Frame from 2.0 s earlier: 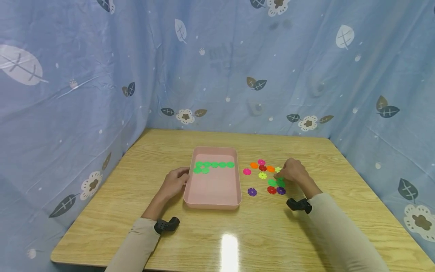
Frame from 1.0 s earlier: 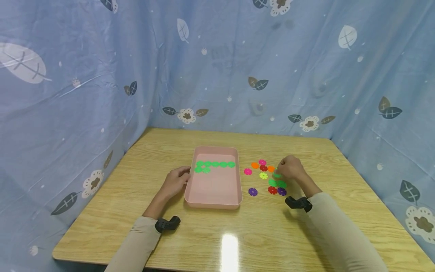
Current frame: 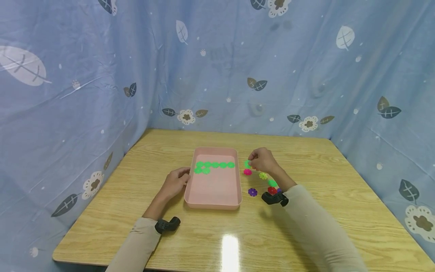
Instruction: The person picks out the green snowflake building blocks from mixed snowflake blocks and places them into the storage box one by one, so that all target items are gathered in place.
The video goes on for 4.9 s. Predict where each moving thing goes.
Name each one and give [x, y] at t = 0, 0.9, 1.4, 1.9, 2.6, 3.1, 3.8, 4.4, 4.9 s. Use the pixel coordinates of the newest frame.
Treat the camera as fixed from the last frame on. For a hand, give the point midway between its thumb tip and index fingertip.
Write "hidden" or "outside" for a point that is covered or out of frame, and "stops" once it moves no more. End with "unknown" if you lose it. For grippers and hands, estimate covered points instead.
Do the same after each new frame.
green snowflake block: [247, 164] [232, 164] [221, 168] [216, 171] stops
right hand: [251, 163] [236, 162] [223, 166] [219, 170] [218, 172] [217, 172] [222, 165] [241, 161] [253, 166]

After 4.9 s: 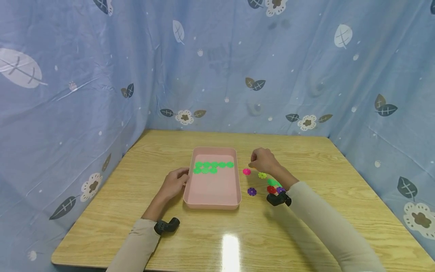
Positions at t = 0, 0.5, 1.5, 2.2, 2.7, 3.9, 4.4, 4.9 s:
green snowflake block: [272, 182] [272, 182] [272, 183] [263, 175] [248, 167] [226, 167] [225, 171] [224, 173]
right hand: [252, 165] [263, 172] [268, 181] [266, 174] [249, 166] [227, 165] [226, 169] [228, 172]

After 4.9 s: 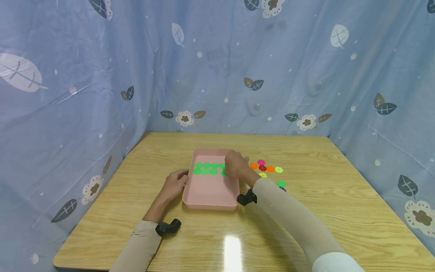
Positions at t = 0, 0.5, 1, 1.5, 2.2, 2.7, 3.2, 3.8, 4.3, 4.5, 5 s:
right hand: [228, 172] [226, 172] [226, 170] [227, 163] [252, 163] [270, 173] [283, 181] stops

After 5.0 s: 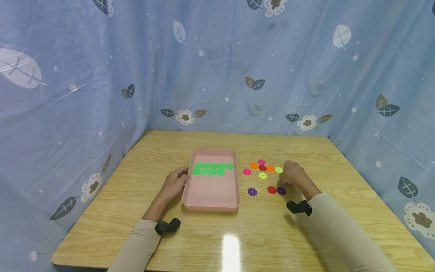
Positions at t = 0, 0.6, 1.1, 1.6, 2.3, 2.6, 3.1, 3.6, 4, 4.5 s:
green snowflake block: [280, 183] [280, 182] [279, 181] [276, 178] [257, 158] [249, 156] [234, 156] [227, 164] [229, 170] [229, 171]
right hand: [283, 181] [285, 182] [282, 184] [282, 180] [260, 158] [252, 155] [236, 154] [231, 164] stops

